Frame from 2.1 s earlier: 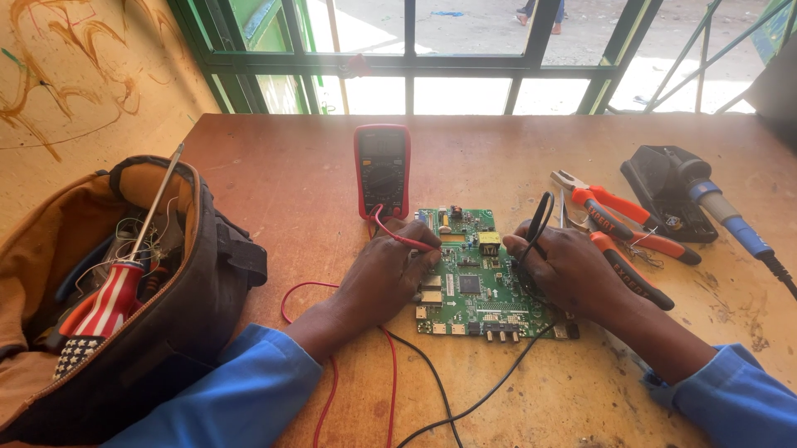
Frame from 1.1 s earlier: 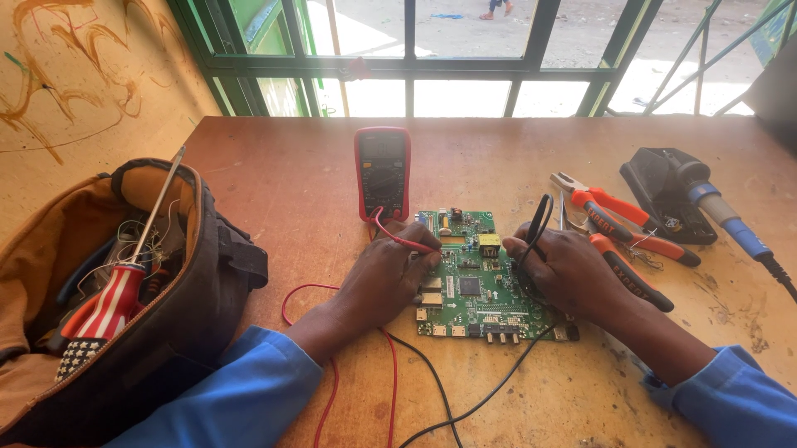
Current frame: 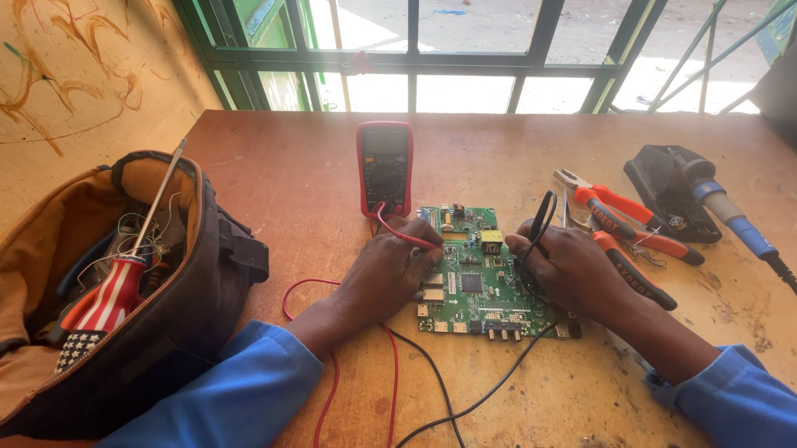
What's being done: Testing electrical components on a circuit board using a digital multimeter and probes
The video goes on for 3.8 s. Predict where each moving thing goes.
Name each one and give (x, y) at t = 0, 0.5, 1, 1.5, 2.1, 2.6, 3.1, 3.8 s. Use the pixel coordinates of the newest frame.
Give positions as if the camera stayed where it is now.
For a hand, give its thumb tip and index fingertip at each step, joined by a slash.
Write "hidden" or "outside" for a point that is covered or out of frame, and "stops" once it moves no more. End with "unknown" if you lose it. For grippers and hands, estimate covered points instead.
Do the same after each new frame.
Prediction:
red multimeter probe: (420, 241) (419, 241) (418, 250) (417, 303) (416, 217) (418, 230) stops
black multimeter probe: (539, 219) (540, 218) (545, 222) (557, 270) (529, 208) (549, 219) (546, 213) (545, 210)
left hand: (438, 249)/(443, 244) (438, 249)/(442, 242) (435, 257)/(439, 248) (440, 298)/(438, 290) (440, 231)/(435, 227) (445, 241)/(442, 237) stops
right hand: (510, 232)/(516, 251) (510, 231)/(515, 251) (511, 237)/(515, 257) (524, 280)/(522, 291) (509, 224)/(510, 241) (518, 230)/(516, 250) (512, 235)/(520, 251) (516, 221)/(524, 257)

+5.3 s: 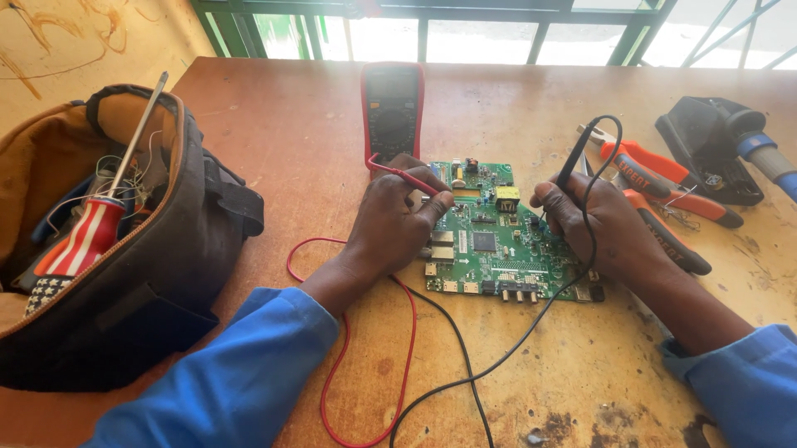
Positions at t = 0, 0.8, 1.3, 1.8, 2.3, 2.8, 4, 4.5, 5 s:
right hand: (541, 187)/(535, 209) (539, 188)/(534, 211) (538, 189)/(533, 210) (538, 190)/(534, 211) (537, 190)/(535, 211) (537, 191)/(534, 211) (536, 186)/(543, 223) (540, 186)/(546, 218) (542, 189)/(557, 214)

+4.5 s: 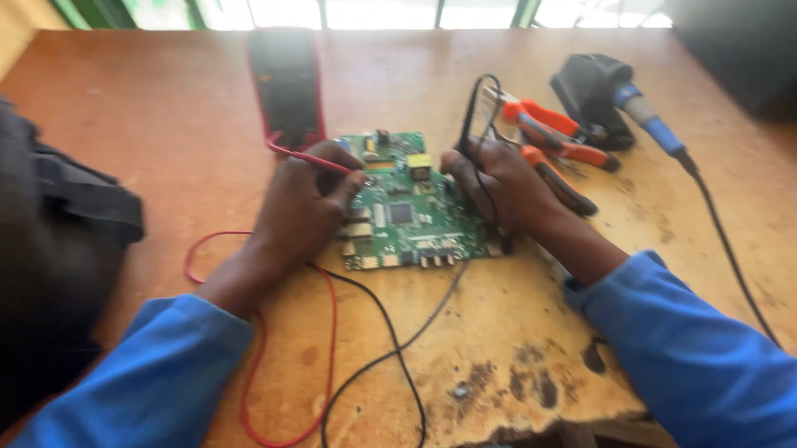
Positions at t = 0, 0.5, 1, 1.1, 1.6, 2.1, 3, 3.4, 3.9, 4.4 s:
red multimeter probe: (327, 164) (322, 163) (333, 168) (331, 167) (328, 166) (330, 166) (353, 174) (359, 180) (357, 175) (357, 174)
left hand: (360, 178)/(364, 169) (358, 172)/(358, 173) (363, 179)/(367, 170) (360, 180)/(364, 170) (358, 177)/(364, 168) (361, 180)/(367, 172) (380, 188)/(377, 194) (386, 196)/(376, 201) stops

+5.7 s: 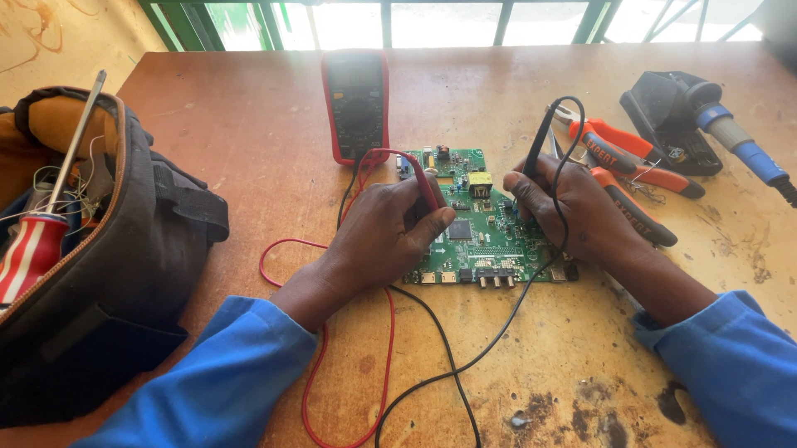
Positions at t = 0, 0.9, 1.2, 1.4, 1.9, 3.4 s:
black multimeter probe: (537, 147) (536, 147) (536, 147) (535, 148) (530, 146) (494, 123)
right hand: (510, 176)/(511, 195) (508, 177)/(510, 194) (508, 177)/(510, 193) (508, 177)/(510, 194) (504, 174)/(504, 190) (468, 117)/(461, 136)

